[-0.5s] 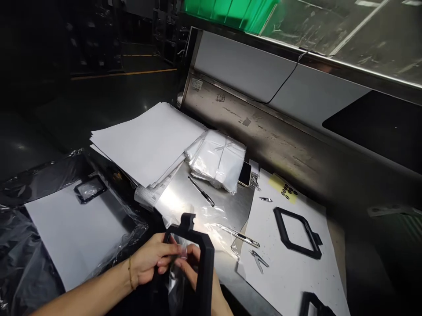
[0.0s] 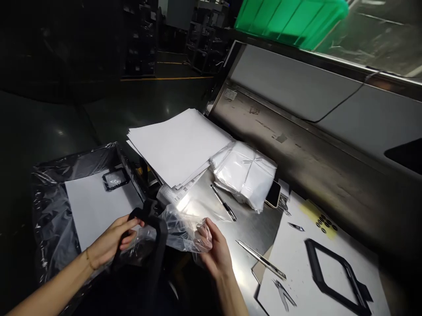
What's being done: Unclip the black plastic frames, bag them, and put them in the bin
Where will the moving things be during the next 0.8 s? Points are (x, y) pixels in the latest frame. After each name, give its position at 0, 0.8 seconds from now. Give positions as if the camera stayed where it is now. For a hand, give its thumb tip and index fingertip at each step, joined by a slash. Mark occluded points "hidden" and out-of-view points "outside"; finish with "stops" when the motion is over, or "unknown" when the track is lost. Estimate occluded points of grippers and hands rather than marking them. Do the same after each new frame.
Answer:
black plastic frame: (138, 255) (107, 279)
clear plastic bag: (179, 232) (152, 243)
left hand: (139, 219)/(141, 222) (123, 236)/(128, 226)
right hand: (206, 217)/(209, 233) (148, 268)/(144, 272)

